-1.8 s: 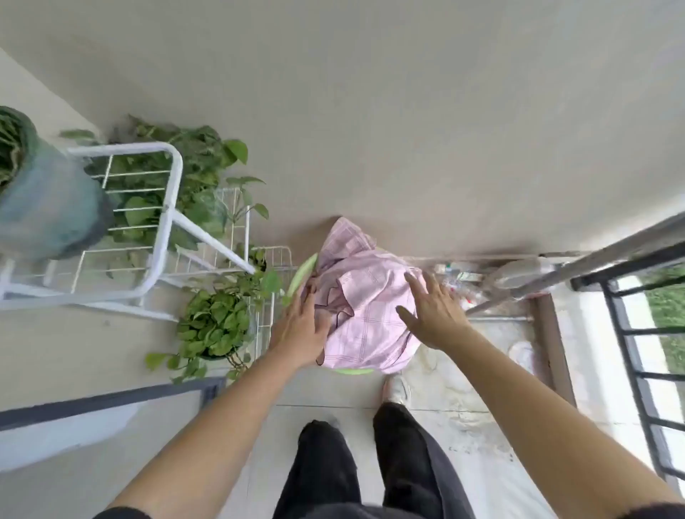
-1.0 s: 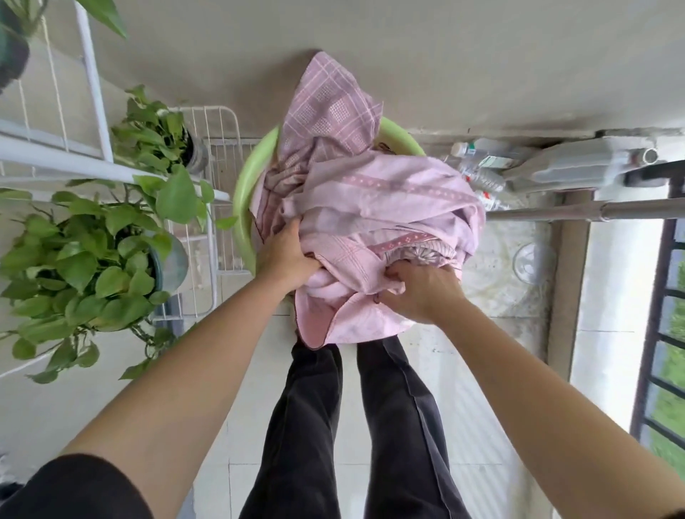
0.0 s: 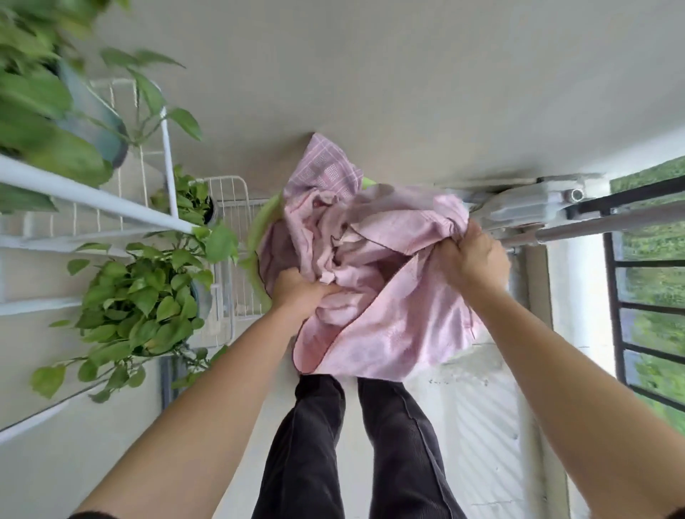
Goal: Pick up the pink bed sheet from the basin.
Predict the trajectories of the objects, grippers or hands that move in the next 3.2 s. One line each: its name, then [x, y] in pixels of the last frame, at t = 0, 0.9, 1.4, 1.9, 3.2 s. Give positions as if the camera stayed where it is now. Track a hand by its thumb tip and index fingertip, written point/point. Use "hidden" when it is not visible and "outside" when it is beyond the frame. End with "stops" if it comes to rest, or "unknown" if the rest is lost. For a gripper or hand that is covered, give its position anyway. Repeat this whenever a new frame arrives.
left hand: [344, 285]/[323, 287] [451, 397]/[462, 378] unknown

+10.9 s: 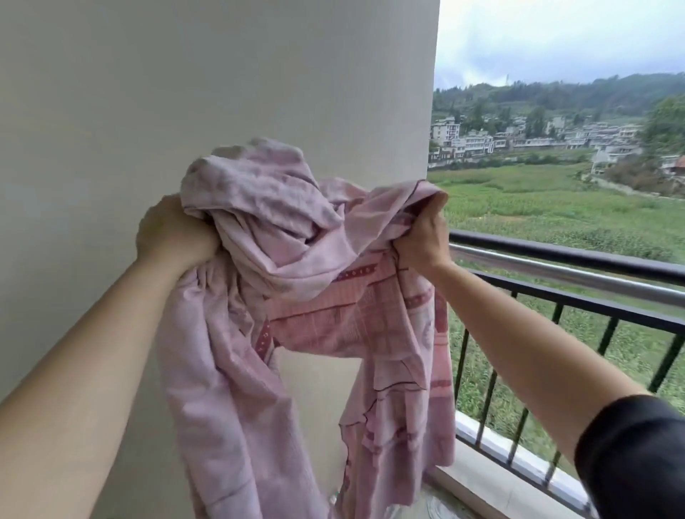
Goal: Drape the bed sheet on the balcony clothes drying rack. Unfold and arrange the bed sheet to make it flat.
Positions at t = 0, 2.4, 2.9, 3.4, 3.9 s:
pink patterned bed sheet: [300, 300] [514, 271] [436, 265] [422, 304] [432, 311]
left hand: [197, 218]/[198, 225] [461, 214]/[457, 215] [353, 237]/[348, 241] [427, 216]/[419, 224] [397, 207]/[394, 221]
right hand: [396, 210]/[421, 200] [556, 156]/[543, 152] [509, 162]/[497, 154] [469, 238]/[502, 261] [499, 214]/[503, 238]

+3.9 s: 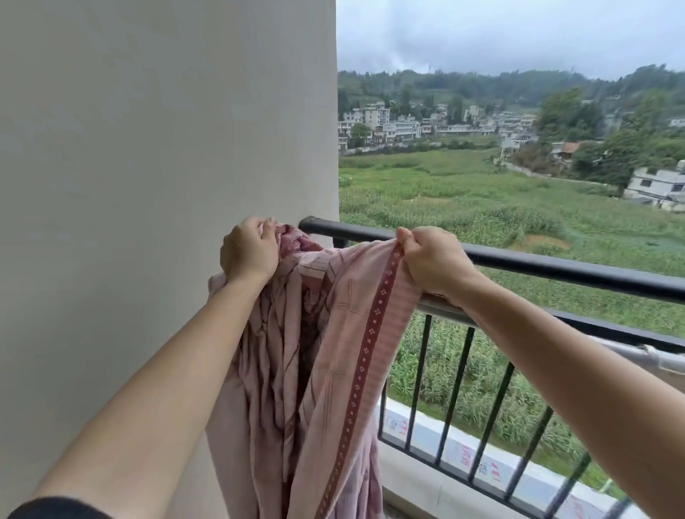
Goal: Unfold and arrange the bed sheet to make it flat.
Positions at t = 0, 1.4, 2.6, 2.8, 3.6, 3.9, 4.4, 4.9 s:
pink patterned bed sheet: [316, 369] [684, 479] outside outside outside outside [469, 454] [369, 366]
left hand: [268, 217]/[266, 237] outside outside outside [321, 245]/[326, 257] [342, 247]/[356, 271] [350, 271]/[322, 238] [250, 218]/[236, 230]
right hand: [395, 228]/[402, 260] outside unknown

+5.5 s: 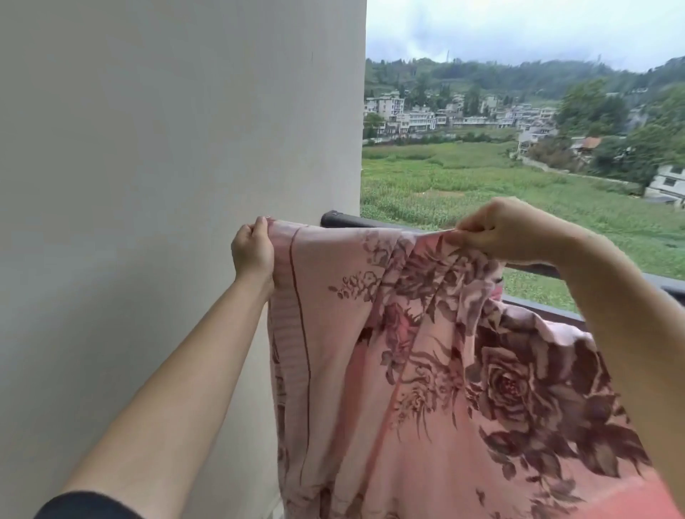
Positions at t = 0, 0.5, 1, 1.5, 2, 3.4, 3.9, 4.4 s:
pink patterned bed sheet: [439, 380] [461, 405] [461, 406] [478, 408] [493, 413] [559, 499] outside outside
left hand: [264, 215]/[274, 225] [308, 255]/[315, 259] [283, 265]/[301, 285] [281, 241]/[309, 264] [309, 189]/[291, 190] [409, 239]/[399, 257] [556, 308]/[535, 338] [580, 321]/[537, 339]
right hand: [443, 239]/[453, 256] [497, 247]/[478, 239] [485, 224]/[473, 223] [492, 278]/[542, 307] [518, 179]/[530, 206] [645, 298]/[628, 307] outside outside

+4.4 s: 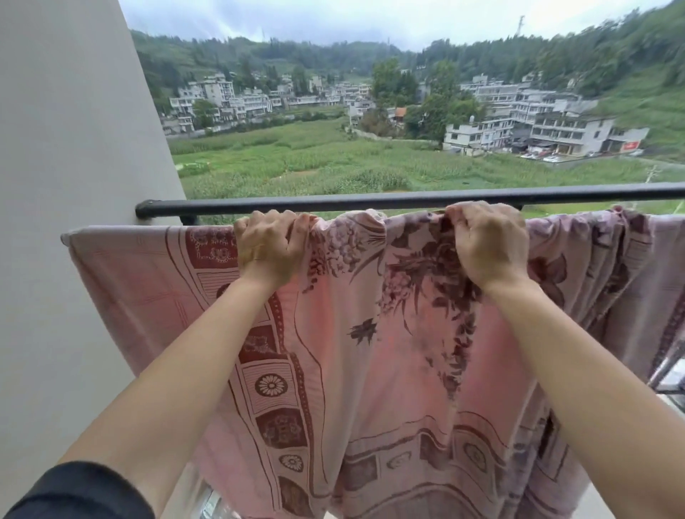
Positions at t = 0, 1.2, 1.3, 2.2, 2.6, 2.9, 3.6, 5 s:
pink patterned bed sheet: [385, 353] [684, 371] [641, 364] outside outside outside outside outside
left hand: [303, 214]/[293, 238] [588, 215]/[578, 209] [648, 203]/[640, 184] outside outside outside outside outside
right hand: [455, 208]/[458, 208] outside outside outside outside outside outside outside

